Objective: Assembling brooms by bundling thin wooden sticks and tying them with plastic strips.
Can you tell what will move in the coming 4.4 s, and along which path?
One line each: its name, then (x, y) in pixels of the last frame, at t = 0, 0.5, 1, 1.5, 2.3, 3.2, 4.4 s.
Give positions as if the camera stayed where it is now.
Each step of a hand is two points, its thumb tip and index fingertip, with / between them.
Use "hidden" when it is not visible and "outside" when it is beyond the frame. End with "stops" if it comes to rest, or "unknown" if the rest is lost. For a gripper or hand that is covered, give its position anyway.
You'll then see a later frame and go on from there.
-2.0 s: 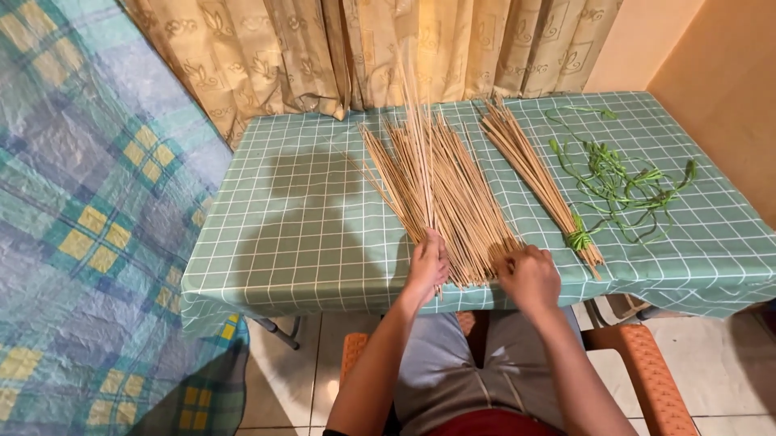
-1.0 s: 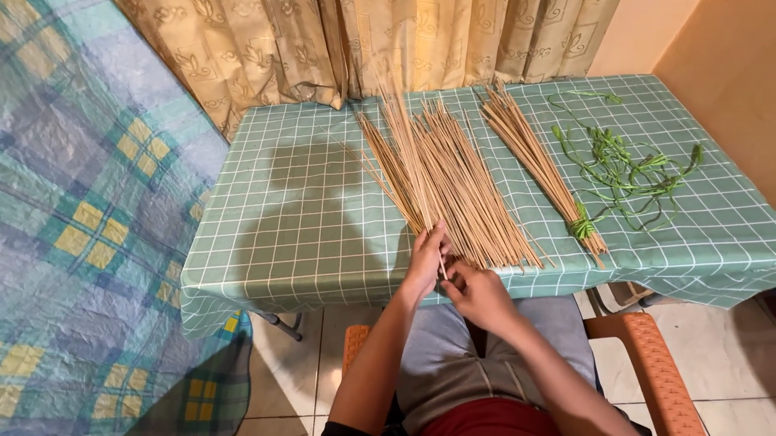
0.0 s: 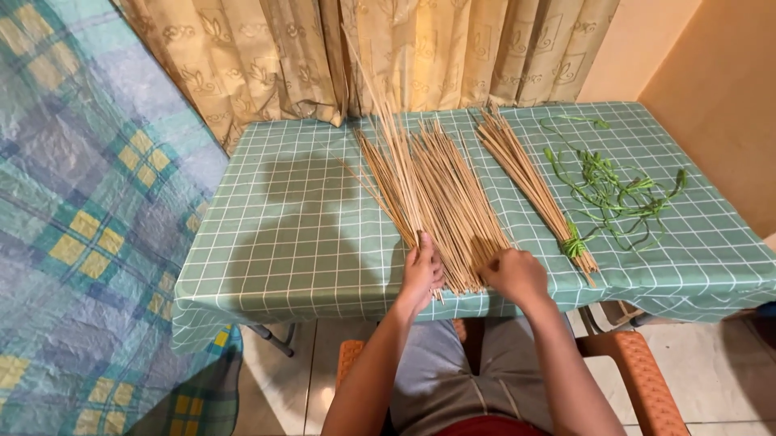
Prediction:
bundle of thin wooden sticks: (400, 170) (404, 168) (409, 171) (411, 176) (416, 176) (399, 176) (412, 168)
left hand: (422, 228)/(431, 254) (420, 233)/(434, 255) (412, 231)/(434, 251) (438, 233)/(439, 258) (436, 230)/(435, 254) (431, 226)/(437, 239) (415, 232)/(437, 251)
right hand: (476, 272)/(484, 274) (502, 256)/(504, 258) (491, 272)/(495, 238) (482, 254)/(481, 248) (502, 236)/(504, 234) (442, 316)/(454, 305) (499, 256)/(503, 258)

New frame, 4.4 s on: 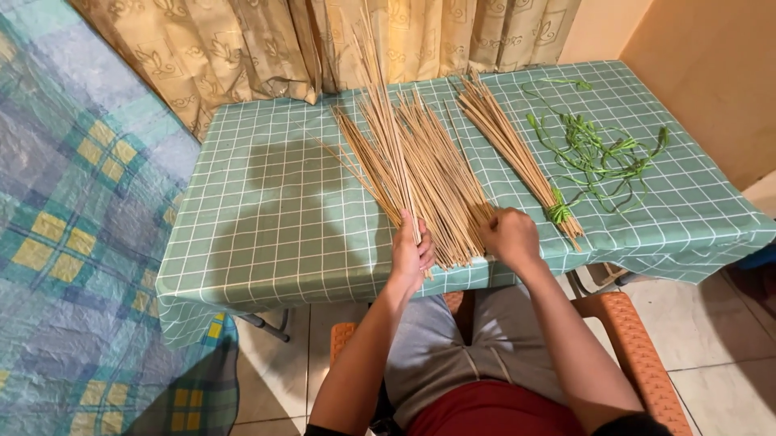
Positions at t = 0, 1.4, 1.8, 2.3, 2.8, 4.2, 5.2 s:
bundle of thin wooden sticks: (392, 145) (364, 155) (393, 144) (375, 153) (387, 145) (426, 135) (376, 157)
left hand: (398, 212)/(422, 230) (417, 209)/(424, 232) (400, 216)/(432, 236) (398, 213)/(424, 229) (401, 214)/(421, 230) (462, 204)/(451, 209) (433, 202)/(447, 242)
right hand: (485, 230)/(489, 233) (424, 292)/(436, 279) (433, 285)/(445, 278) (438, 286)/(444, 276) (499, 243)/(505, 236) (460, 258)/(458, 241) (452, 286)/(456, 258)

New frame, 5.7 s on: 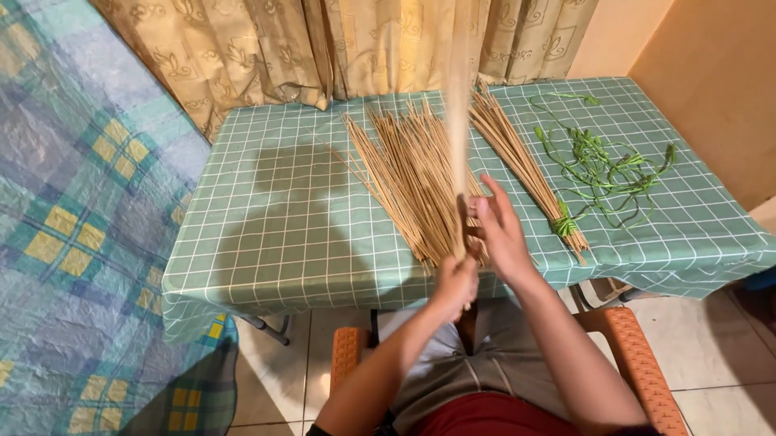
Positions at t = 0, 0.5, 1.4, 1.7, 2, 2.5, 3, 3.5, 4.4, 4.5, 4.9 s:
bundle of thin wooden sticks: (457, 151) (497, 148) (461, 156) (457, 171) (464, 180) (444, 174) (425, 173) (347, 184) (341, 196) (339, 215) (323, 229)
green plastic strip: hidden hidden hidden hidden hidden hidden (592, 153) (443, 249) (507, 199) (487, 209) (465, 222)
left hand: (473, 241)/(474, 267) (492, 267)/(490, 274) (492, 268)/(467, 278) (496, 282)/(484, 285) (490, 283)/(487, 300) (479, 270)/(477, 289) (475, 252)/(478, 269) (413, 216)/(421, 235) (439, 226)/(454, 227) (440, 222)/(454, 219) (435, 220)/(442, 228)
right hand: (480, 199)/(482, 177) (505, 161)/(467, 183) (456, 175)/(452, 204) (447, 189)/(444, 216) (458, 194)/(465, 210) (634, 205)/(648, 213) (596, 143)/(595, 148) (494, 273)/(491, 279) (495, 220)/(484, 219) (480, 230)/(470, 232) (458, 249)/(456, 276)

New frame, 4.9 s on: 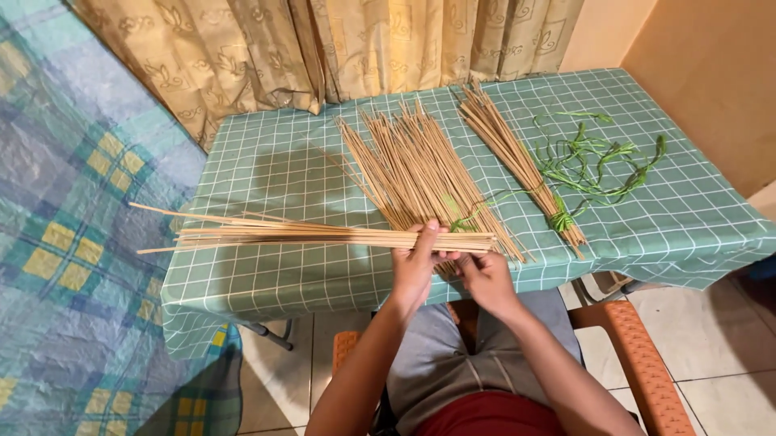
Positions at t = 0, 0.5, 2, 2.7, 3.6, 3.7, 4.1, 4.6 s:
bundle of thin wooden sticks: (321, 235) (320, 211) (281, 249) (267, 248) (283, 242) (283, 232) (294, 238) (287, 253)
green plastic strip: (463, 223) (458, 242) (454, 240) (450, 245) (428, 238) (426, 243) (440, 245) (441, 240)
left hand: (433, 222)/(441, 229) (437, 227)/(444, 238) (427, 224)/(436, 238) (428, 230)/(435, 238) (389, 221)/(401, 231) (392, 224)/(403, 235) (404, 228)/(409, 239) (400, 230)/(401, 246)
right hand: (457, 250)/(456, 277) (469, 251)/(471, 252) (462, 292)/(456, 287) (493, 242)/(500, 248) (491, 257)/(506, 274) (493, 254)/(504, 272) (554, 183)/(530, 191) (546, 183)/(536, 184)

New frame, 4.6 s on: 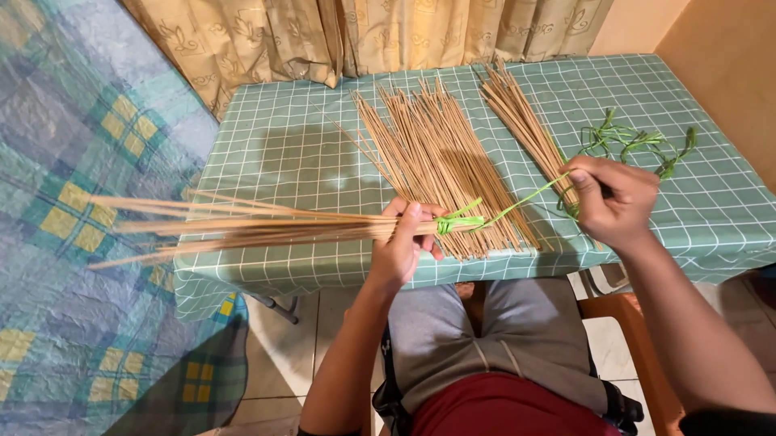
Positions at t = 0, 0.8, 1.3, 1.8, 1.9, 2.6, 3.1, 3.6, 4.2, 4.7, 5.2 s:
bundle of thin wooden sticks: (303, 226) (330, 223) (330, 215) (329, 215) (323, 211) (334, 212) (325, 206) (334, 214) (351, 218) (343, 218) (325, 211)
green plastic strip: (458, 223) (471, 245) (480, 256) (475, 255) (461, 238) (466, 247) (477, 262) (475, 259) (473, 261) (480, 262) (469, 249)
left hand: (420, 210)/(419, 226) (444, 224)/(454, 236) (459, 228)/(463, 244) (452, 227)/(458, 242) (431, 212)/(441, 226) (437, 218)/(443, 234) (455, 233)/(455, 249) (454, 234)/(453, 248) (450, 230)/(453, 245) (459, 235)/(459, 248) (455, 220)/(453, 237)
right hand: (575, 168)/(563, 170) (470, 213)/(463, 214) (488, 223)/(478, 225) (481, 252)/(471, 261) (465, 289)/(453, 291) (512, 211)/(504, 214) (507, 220)/(501, 222) (500, 219)/(505, 233) (497, 226)/(478, 224) (502, 232)/(491, 239) (478, 283)/(474, 287)

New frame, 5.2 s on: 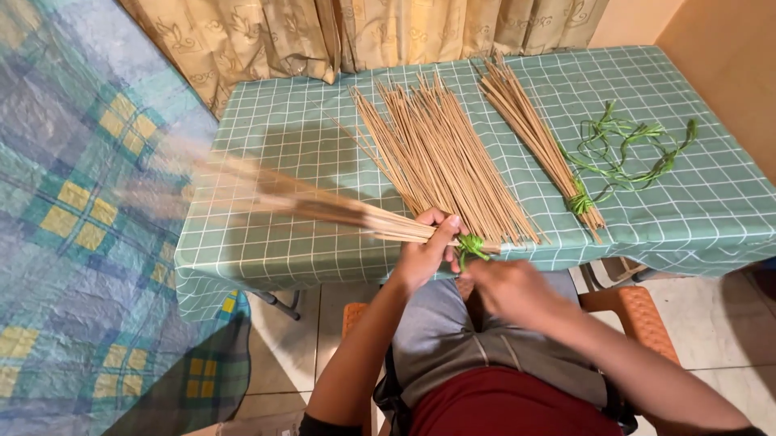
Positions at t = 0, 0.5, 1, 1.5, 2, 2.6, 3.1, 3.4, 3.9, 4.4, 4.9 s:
bundle of thin wooden sticks: (325, 208) (313, 241) (340, 242) (333, 263) (323, 240) (318, 232) (321, 236) (323, 244) (326, 244) (319, 253) (312, 263)
green plastic strip: (470, 246) (475, 233) (480, 231) (488, 230) (484, 231) (475, 228) (472, 228) (471, 237) (475, 239) (477, 238) (470, 232)
left hand: (455, 217)/(454, 233) (456, 214)/(460, 219) (465, 226)/(460, 220) (472, 235)/(474, 226) (482, 242)/(476, 224) (475, 228)/(469, 222) (467, 234)/(460, 230) (465, 243)/(470, 231) (473, 238)/(468, 228) (474, 239)/(473, 231) (474, 235)/(467, 225)
right hand: (479, 280)/(476, 284) (476, 251)/(473, 251) (486, 231)/(517, 217) (489, 217)/(521, 210) (488, 215)/(492, 213) (483, 226)/(478, 222) (475, 233)/(475, 216) (475, 225)/(474, 221) (478, 228)/(474, 224) (476, 227)/(473, 221) (485, 232)/(470, 229)

